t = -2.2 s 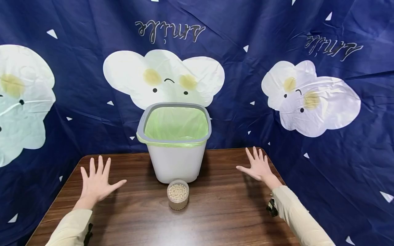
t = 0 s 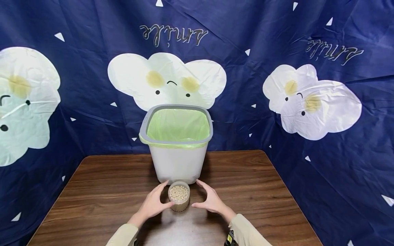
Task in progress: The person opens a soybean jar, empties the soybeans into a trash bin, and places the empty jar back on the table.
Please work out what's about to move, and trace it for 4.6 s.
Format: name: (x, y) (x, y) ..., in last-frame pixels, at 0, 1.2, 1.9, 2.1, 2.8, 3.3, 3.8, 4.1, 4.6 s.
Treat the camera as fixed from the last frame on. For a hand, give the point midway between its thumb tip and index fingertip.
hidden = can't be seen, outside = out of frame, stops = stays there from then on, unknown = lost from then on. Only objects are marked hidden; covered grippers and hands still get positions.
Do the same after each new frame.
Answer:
clear plastic jar: (179, 197) (179, 197) (179, 199) (180, 196) (185, 180) (185, 176) (185, 178) (185, 178) (186, 181)
round translucent lid: (179, 192) (179, 192) (179, 194) (180, 191) (182, 174) (181, 169) (181, 172) (182, 171) (182, 175)
soybeans: (179, 195) (179, 195) (179, 196) (180, 193) (183, 178) (183, 174) (183, 176) (184, 176) (184, 180)
left hand: (166, 192) (169, 195) (170, 197) (170, 194) (170, 178) (169, 172) (171, 173) (172, 172) (169, 177)
right hand: (189, 194) (177, 199) (177, 198) (178, 196) (182, 179) (182, 172) (181, 175) (181, 174) (182, 177)

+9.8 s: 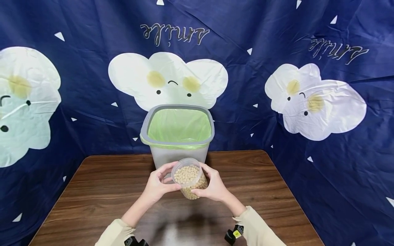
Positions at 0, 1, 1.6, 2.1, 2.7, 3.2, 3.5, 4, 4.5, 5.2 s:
clear plastic jar: (190, 180) (189, 181) (195, 179) (199, 177) (203, 177) (205, 177) (205, 178) (206, 178) (208, 177) (211, 175)
round translucent lid: (187, 172) (185, 174) (170, 166) (153, 170) (145, 183) (142, 195) (144, 202) (144, 205) stops
soybeans: (188, 178) (188, 179) (194, 176) (198, 174) (202, 174) (204, 175) (205, 175) (205, 175) (208, 174) (211, 173)
left hand: (174, 176) (174, 175) (160, 170) (145, 174) (135, 186) (134, 196) (135, 202) (136, 208) (135, 210) (130, 160)
right hand: (186, 177) (186, 179) (192, 176) (196, 175) (200, 175) (203, 175) (203, 176) (204, 176) (206, 175) (210, 174)

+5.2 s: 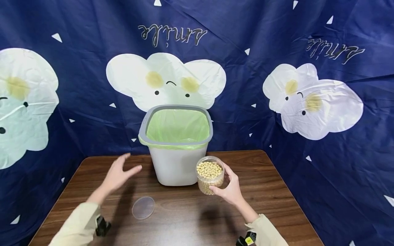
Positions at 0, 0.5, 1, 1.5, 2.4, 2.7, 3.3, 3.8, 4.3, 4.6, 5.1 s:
clear plastic jar: (210, 176) (211, 175) (215, 167) (221, 148) (220, 120) (220, 118) (217, 120) (218, 119) (218, 118) stops
soybeans: (209, 173) (211, 172) (214, 164) (220, 146) (219, 121) (218, 119) (215, 122) stops
left hand: (129, 161) (138, 133) stops
right hand: (208, 174) (210, 173) (213, 165) (219, 147) (216, 120) stops

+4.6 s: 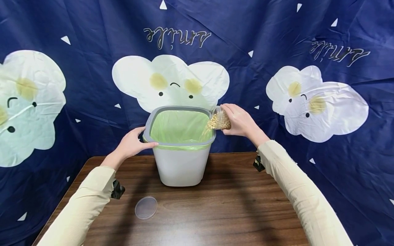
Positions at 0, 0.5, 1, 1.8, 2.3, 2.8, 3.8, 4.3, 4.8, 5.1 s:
clear plastic jar: (220, 118) (219, 117) (218, 117) (218, 117) (218, 116) (217, 116) (214, 118) (220, 118) (228, 121) (233, 126)
right hand: (217, 117) (216, 117) (214, 117) (213, 118) (213, 116) (213, 114) (210, 116) (215, 117) (226, 121) (231, 126)

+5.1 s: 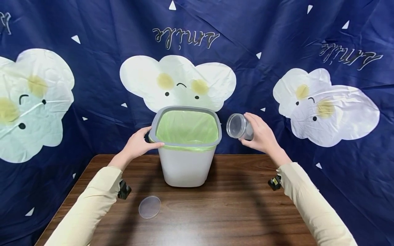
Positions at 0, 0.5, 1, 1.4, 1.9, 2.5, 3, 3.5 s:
clear plastic jar: (239, 127) (244, 135) (247, 147) (242, 163) (235, 178) (236, 184) stops
right hand: (238, 127) (243, 136) (244, 148) (240, 163) (232, 178) (233, 185) (234, 188) (236, 187)

